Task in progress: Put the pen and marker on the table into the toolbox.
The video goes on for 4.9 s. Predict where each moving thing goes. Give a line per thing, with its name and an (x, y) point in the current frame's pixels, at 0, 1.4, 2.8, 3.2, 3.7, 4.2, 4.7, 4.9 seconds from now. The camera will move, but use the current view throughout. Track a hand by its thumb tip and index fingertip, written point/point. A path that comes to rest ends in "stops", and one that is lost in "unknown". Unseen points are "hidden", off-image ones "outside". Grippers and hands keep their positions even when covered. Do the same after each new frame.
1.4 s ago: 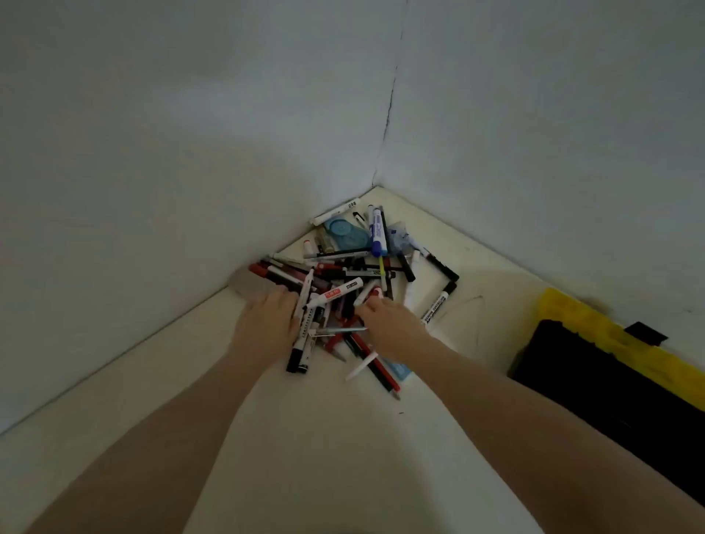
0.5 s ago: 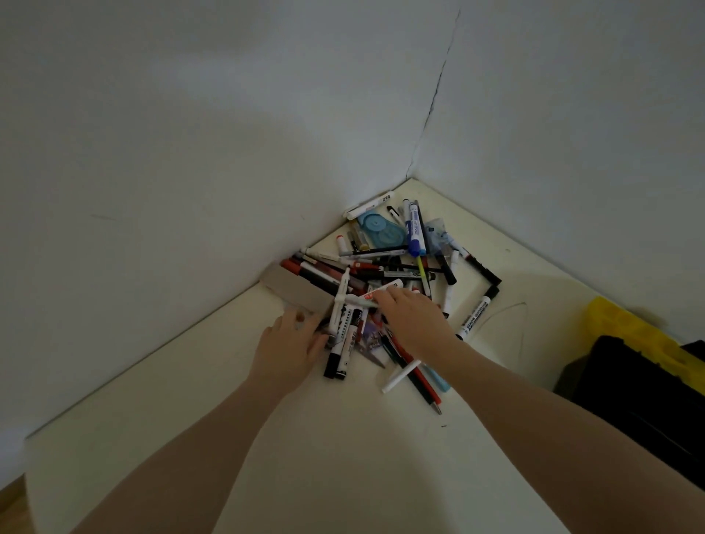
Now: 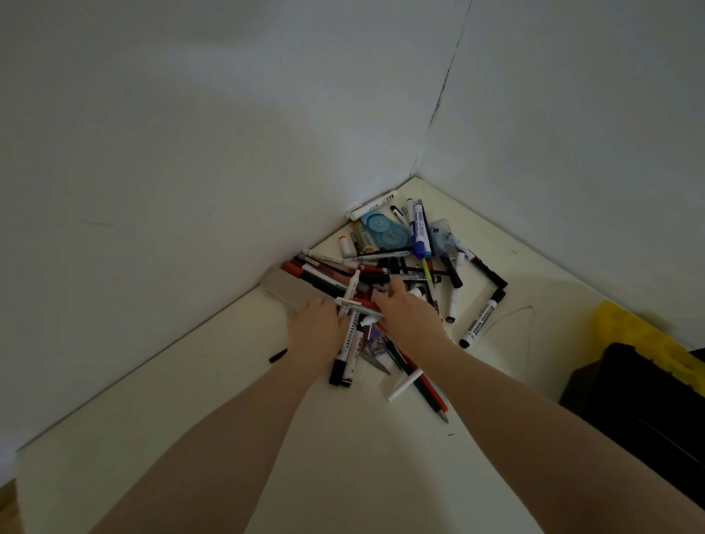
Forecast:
whiteboard marker with black cap: (347, 348) (581, 345) hidden hidden hidden hidden hidden hidden
white marker with black end: (354, 357) (354, 357) (354, 357) (354, 357) (381, 356) (379, 355) (368, 292) (367, 295)
slim white pen: (405, 384) (405, 384) (405, 384) (403, 385) (401, 385) (404, 389) (454, 262) (442, 272)
left hand: (344, 308)/(332, 312) (434, 332)/(427, 329) (608, 395)/(613, 398) (524, 370)/(521, 365) (369, 369)/(391, 348) (383, 366)/(386, 338) (384, 301)/(374, 298) (386, 302)/(372, 307)
right hand: (380, 316)/(377, 296) (542, 286)/(523, 297) (613, 414)/(593, 413) (589, 373)/(600, 395) (443, 372)/(421, 366) (423, 373)/(407, 362) (451, 268)/(449, 279) (432, 273)/(438, 288)

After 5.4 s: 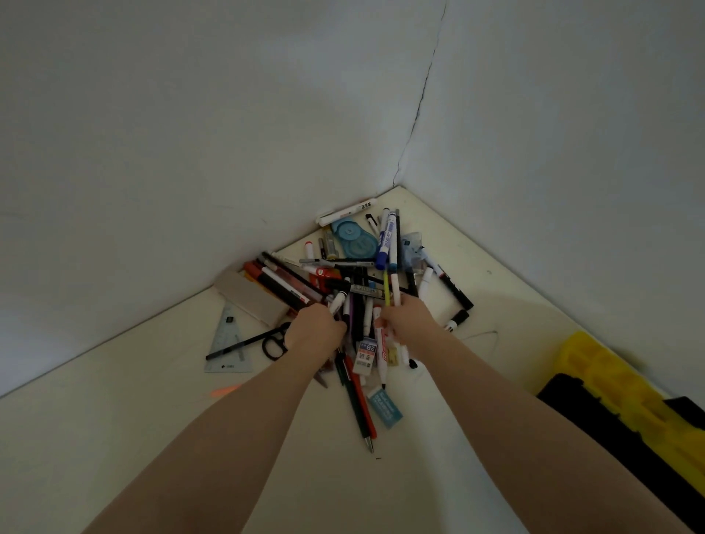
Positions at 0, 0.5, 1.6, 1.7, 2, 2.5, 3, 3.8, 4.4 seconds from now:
white marker with black end: (335, 305) (357, 323) (588, 520) (590, 521) hidden hidden hidden hidden hidden
slim white pen: (397, 297) (478, 331) hidden hidden hidden hidden hidden hidden hidden
yellow-green pen: (387, 292) (466, 311) hidden hidden hidden (568, 479) hidden hidden hidden
long black pencil: (251, 340) (251, 340) (251, 340) (251, 340) (251, 340) (251, 340) (273, 329) (309, 311) (264, 267)
bunch of black gel pens: hidden hidden hidden hidden hidden hidden hidden (354, 251) (368, 229)
left hand: (339, 320)/(325, 326) (360, 338)/(362, 346) (560, 500)/(566, 489) (566, 480)/(567, 473) (559, 440)/(541, 440) (444, 348)/(451, 345) (289, 287)/(291, 279) (300, 318)/(302, 318) (305, 279)/(317, 270)
right hand: (383, 311)/(381, 310) (463, 342)/(447, 339) (584, 470)/(557, 444) (574, 464)/(556, 445) (532, 459)/(531, 403) (534, 381)/(547, 417) (373, 276)/(365, 268) (350, 253)/(351, 256) (353, 237)/(353, 241)

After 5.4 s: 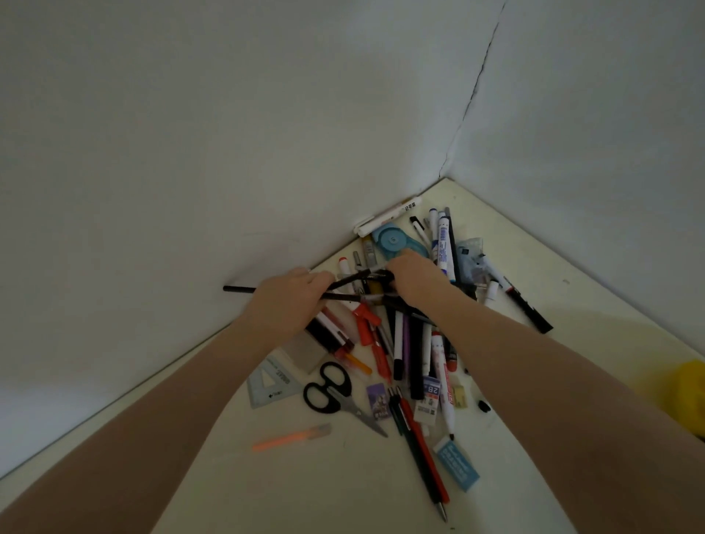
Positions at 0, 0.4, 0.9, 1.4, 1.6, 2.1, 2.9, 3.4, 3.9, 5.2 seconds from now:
black pen with clear cap: (350, 279) (334, 287) (332, 302) (362, 344) (394, 366) (415, 407) (397, 364) (410, 337) (379, 326) hidden
bunch of black gel pens: (386, 277) (402, 238) (413, 281) (440, 277) (456, 295) (524, 358) (413, 351) (467, 334) (442, 317) (504, 351)
black pen with silver tip: (418, 453) (418, 453) (418, 453) (418, 453) (418, 453) (429, 483) (369, 462) (358, 468) (364, 468) (364, 468)
left hand: (321, 311)/(322, 297) (319, 305)/(315, 292) (325, 305)/(312, 308) (352, 351)/(354, 347) (388, 379)/(392, 381) (415, 432)/(400, 428) (383, 371)/(391, 368) (397, 346)/(395, 338) (371, 336)/(375, 359) (402, 356)/(385, 364)
right hand: (399, 276)/(392, 270) (405, 240)/(411, 248) (417, 288)/(426, 289) (427, 288)/(442, 304) (444, 301)/(460, 321) (508, 352)/(502, 357) (410, 366)/(405, 375) (462, 352)/(463, 358) (442, 342)/(453, 350) (469, 353)/(484, 356)

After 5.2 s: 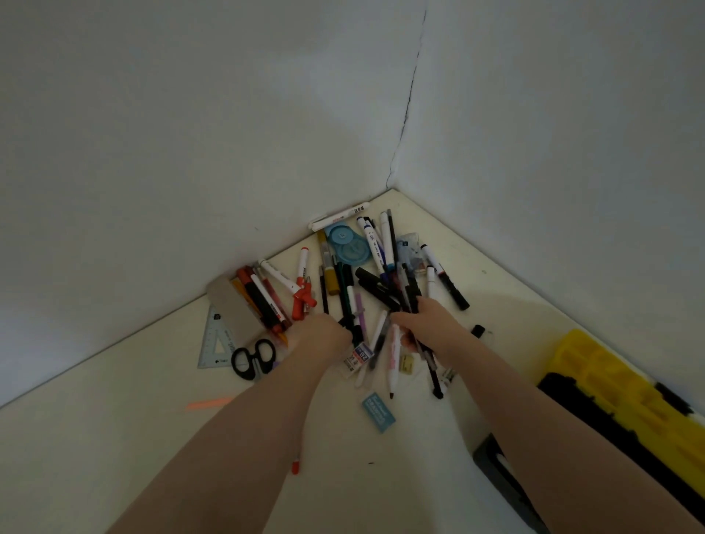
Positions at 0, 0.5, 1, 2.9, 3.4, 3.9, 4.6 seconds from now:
black pen with clear cap: hidden (351, 337) (312, 377) hidden hidden hidden hidden
bunch of black gel pens: (416, 314) (438, 339) (439, 405) (582, 516) hidden hidden hidden
left hand: (341, 326)/(328, 336) (350, 351)/(365, 357) (345, 398)/(364, 401) (535, 470)/(530, 465) (510, 424)/(532, 422) (522, 404)/(554, 396) (336, 346)/(350, 329)
right hand: (391, 317)/(401, 318) (402, 332)/(411, 355) (411, 400)/(422, 429) (560, 449)/(549, 432) (534, 475)/(536, 408) (523, 486)/(513, 433) (414, 346)/(407, 352)

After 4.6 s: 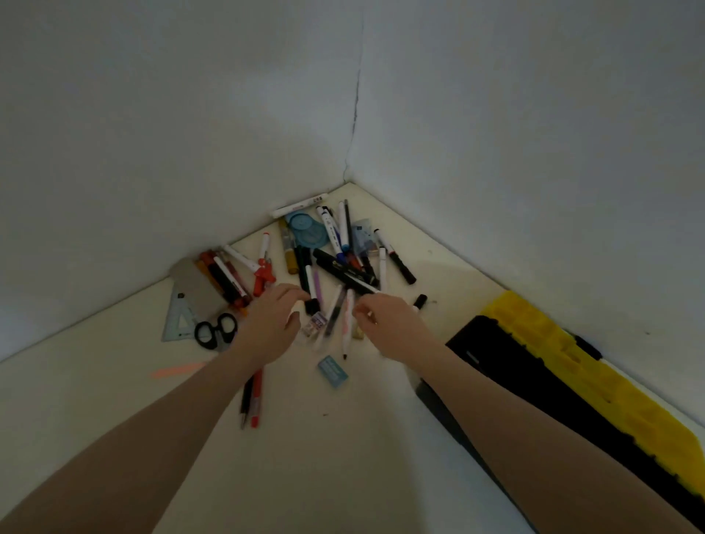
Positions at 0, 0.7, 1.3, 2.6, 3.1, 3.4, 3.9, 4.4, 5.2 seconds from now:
bunch of dark green and black pencils: (303, 273) (291, 259) (294, 271) (389, 247) (401, 248) (389, 246) stops
black pencil with gray end: (348, 226) (348, 226) (348, 226) (345, 217) (335, 207) (319, 207) (352, 230) (350, 232) (286, 230)
white marker with light blue ends: (343, 227) (343, 227) (343, 227) (343, 227) (340, 213) (333, 218) (333, 218) (338, 219) (350, 206)
left hand: (291, 312)/(304, 298) (245, 289)/(257, 291) (259, 296)/(271, 287) (343, 233)/(337, 224) (330, 218)/(323, 229) (313, 219)/(311, 229) (333, 245)/(326, 232) (337, 249)/(334, 252) (288, 243)/(290, 249)
right hand: (359, 305)/(354, 313) (298, 275)/(302, 270) (300, 295)/(306, 289) (376, 242)/(377, 243) (388, 242)/(387, 244) (376, 241)/(377, 241) (377, 238)/(377, 240) (374, 244)/(375, 247) (369, 239)/(369, 243)

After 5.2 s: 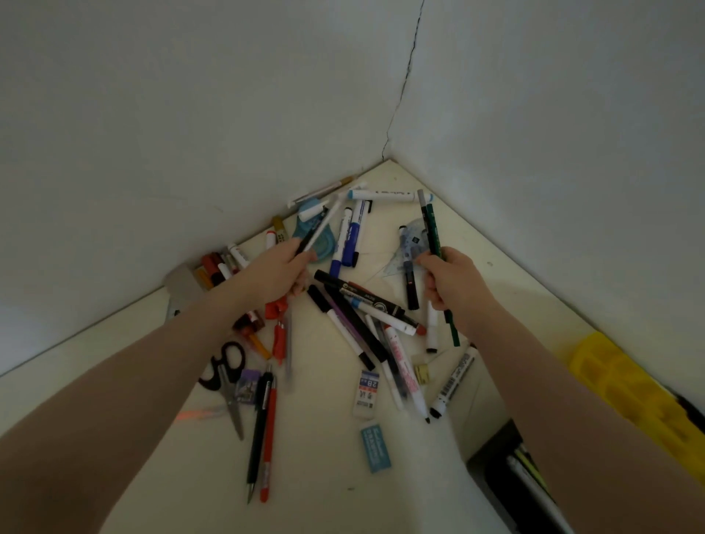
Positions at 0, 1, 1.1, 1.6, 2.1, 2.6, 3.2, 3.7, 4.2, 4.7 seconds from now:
black pen with silver tip: (259, 434) (259, 434) (259, 434) (259, 434) (277, 438) (279, 396) (254, 429) (376, 426) outside hidden
bunch of dark green and black pencils: (438, 266) (372, 343) (372, 345) (376, 330) (373, 353) (391, 372) (405, 394) (505, 380) hidden hidden
black pencil with gray end: (310, 237) (212, 391) (213, 399) (243, 404) (267, 391) (285, 390) (248, 424) (390, 418) outside hidden
left hand: (311, 253)/(314, 263) (217, 406)/(225, 422) (220, 412)/(224, 428) (242, 416)/(238, 433) (266, 405)/(254, 405) (268, 410)/(254, 401) (268, 421)/(273, 411) (391, 434)/(384, 419) outside (536, 480)/(552, 469)
right hand: (419, 257)/(419, 262) (379, 358)/(390, 331) (379, 360)/(390, 343) (370, 356)/(383, 356) (353, 340)/(348, 350) (361, 341)/(371, 359) (376, 391)/(369, 408) (458, 384)/(467, 409) (606, 525)/(589, 528) (593, 487)/(575, 466)

